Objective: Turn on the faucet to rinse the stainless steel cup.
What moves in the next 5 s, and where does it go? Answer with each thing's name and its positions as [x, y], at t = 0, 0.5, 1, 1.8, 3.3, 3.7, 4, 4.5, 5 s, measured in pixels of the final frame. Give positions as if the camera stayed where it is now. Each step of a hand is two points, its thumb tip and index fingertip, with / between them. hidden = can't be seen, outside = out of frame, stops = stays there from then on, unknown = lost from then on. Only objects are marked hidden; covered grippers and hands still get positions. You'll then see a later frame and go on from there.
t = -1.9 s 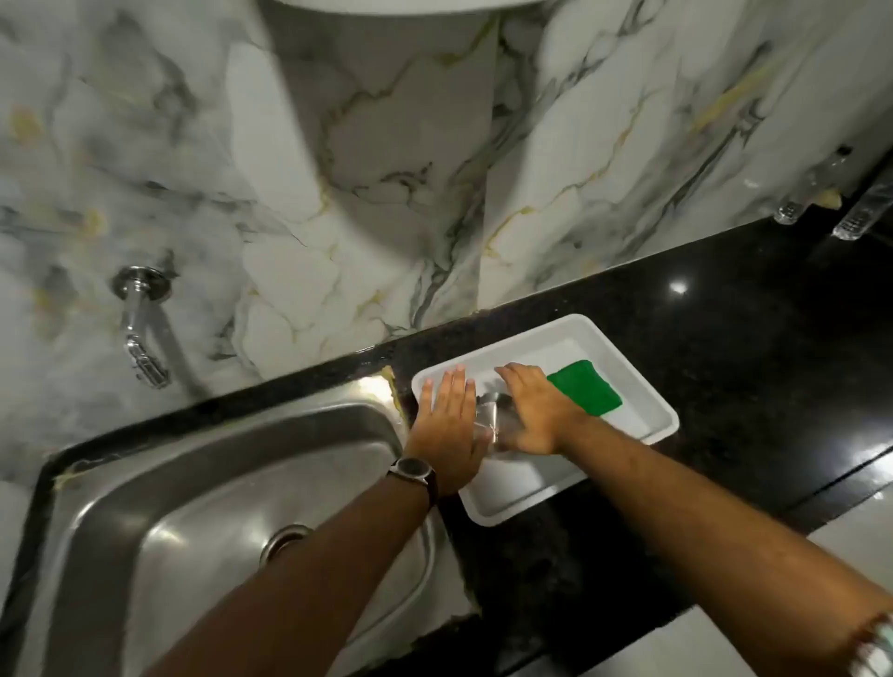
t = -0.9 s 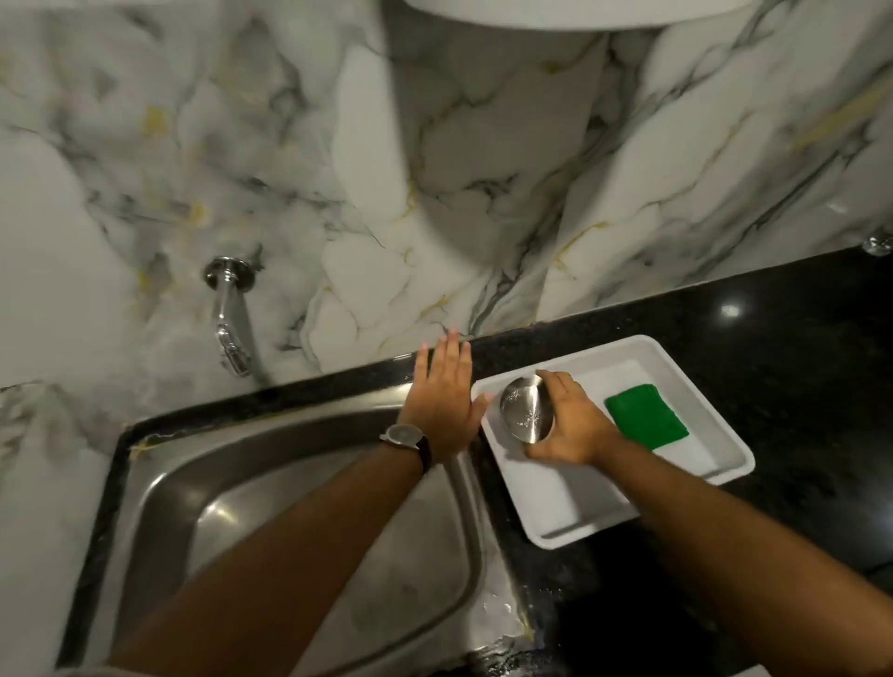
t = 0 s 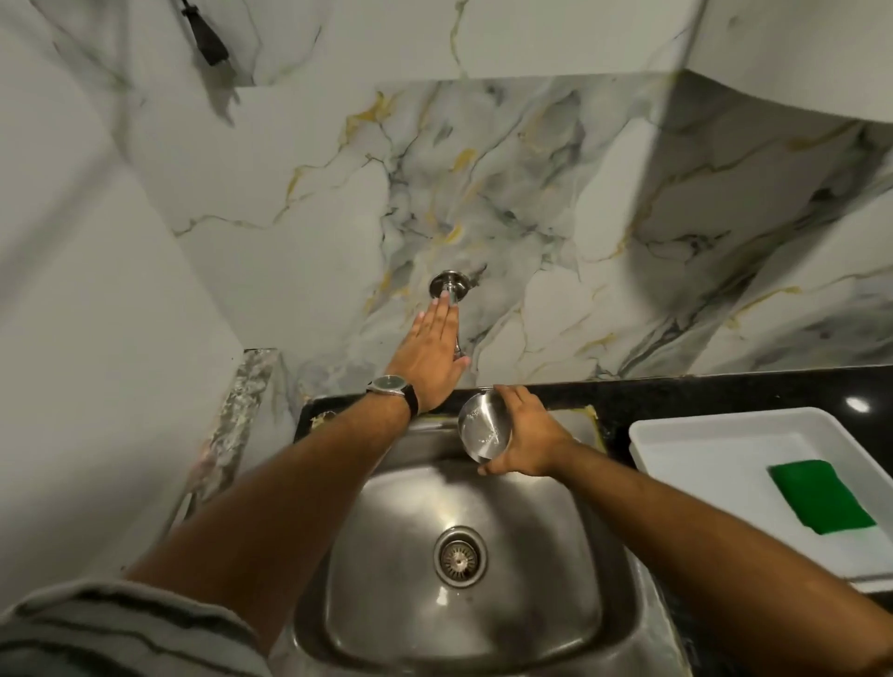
stainless steel cup: [484, 426] [453, 417] [478, 412] [467, 406] [506, 436] [491, 462] [517, 459] [514, 433] [516, 433]
right hand: [474, 474]/[495, 384] [442, 459]/[462, 375] [469, 465]/[485, 375] [457, 457]/[478, 370] [487, 480]/[522, 398] [476, 510]/[502, 422] [493, 503]/[530, 425] [508, 471]/[532, 395] [531, 411]/[500, 385]

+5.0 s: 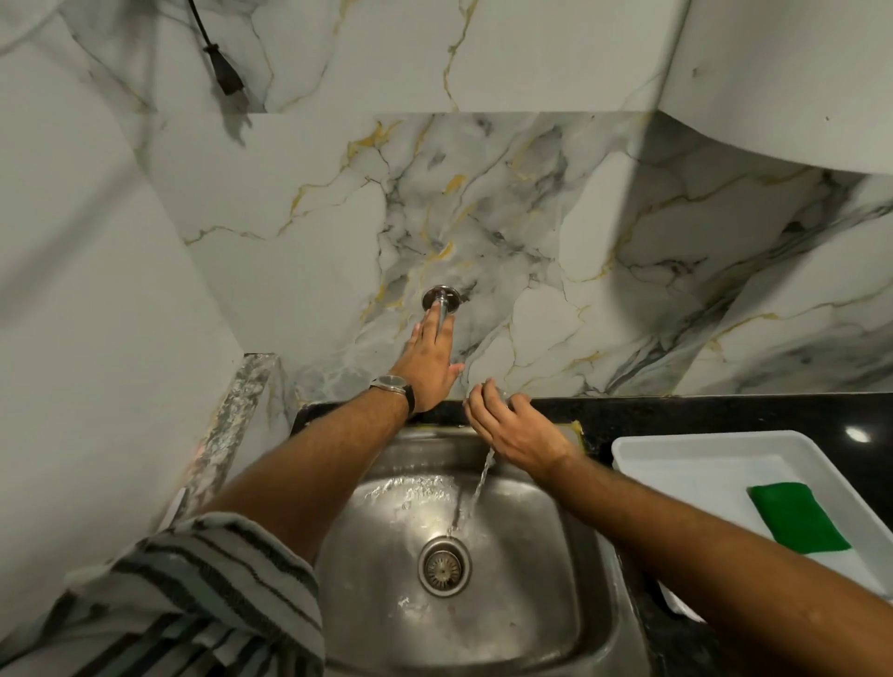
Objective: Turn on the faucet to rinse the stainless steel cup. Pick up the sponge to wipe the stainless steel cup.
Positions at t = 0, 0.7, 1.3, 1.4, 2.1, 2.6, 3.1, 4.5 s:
stainless steel cup: [497, 442] [500, 442] [528, 474] [550, 466] [654, 479] [669, 482] [643, 477] [536, 482]
green sponge cloth: [797, 516] [797, 516] [797, 516] [797, 516] [797, 516] [784, 509] [791, 487] [530, 445]
left hand: [462, 365]/[447, 308] [463, 364]/[448, 308] [479, 361]/[437, 319] [471, 368]/[425, 365] [645, 479]/[641, 482] [661, 478]/[653, 492] [641, 466]/[617, 475] [535, 437]/[524, 479]
right hand: [512, 421]/[484, 395] [486, 487]/[516, 402] [505, 526]/[539, 435] [531, 516]/[570, 422] [718, 527]/[737, 438] [792, 513]/[815, 483] [828, 476]/[801, 474] [547, 480]/[519, 458]

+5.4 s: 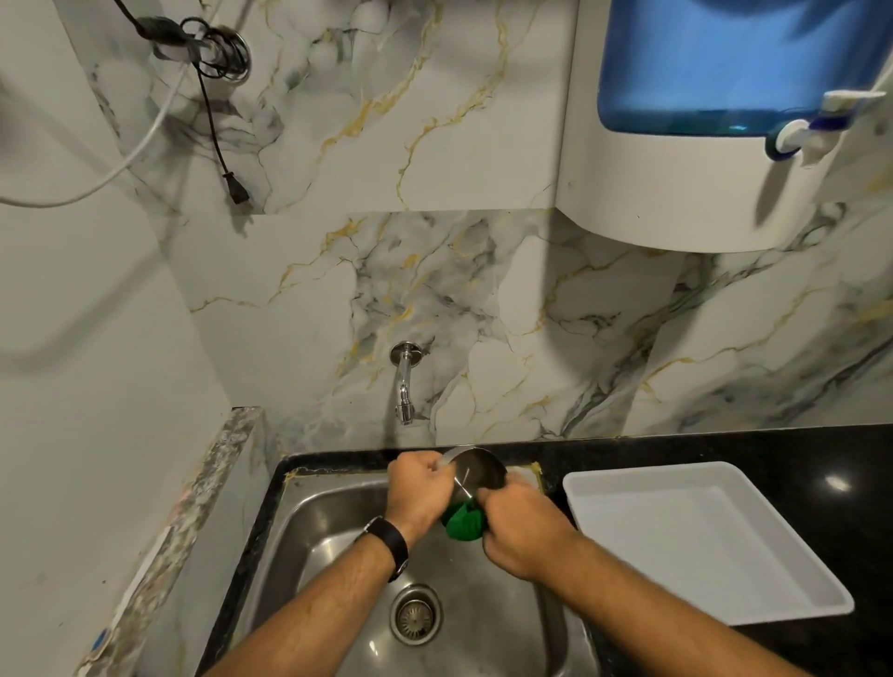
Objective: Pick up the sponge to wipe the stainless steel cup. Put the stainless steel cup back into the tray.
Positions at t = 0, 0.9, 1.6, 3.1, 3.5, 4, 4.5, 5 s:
stainless steel cup: [472, 477] [477, 473] [483, 464] [468, 481] [497, 476] [519, 464] [588, 492] [639, 534]
green sponge cloth: [466, 521] [523, 494] [513, 452] [744, 532] [735, 527] [738, 529] [757, 529] [757, 529]
left hand: [444, 472]/[441, 489] [469, 459]/[474, 452] [464, 447]/[470, 436] [447, 447]/[448, 464] [475, 443]/[482, 469] [493, 432]/[502, 458] [556, 461]/[572, 491] [617, 525]/[615, 539]
right hand: [491, 523]/[485, 521] [513, 485]/[510, 481] [511, 475]/[514, 438] [747, 559]/[749, 527] [754, 515]/[757, 489] [698, 530]/[701, 497] [627, 493]/[623, 495] [679, 546]/[679, 544]

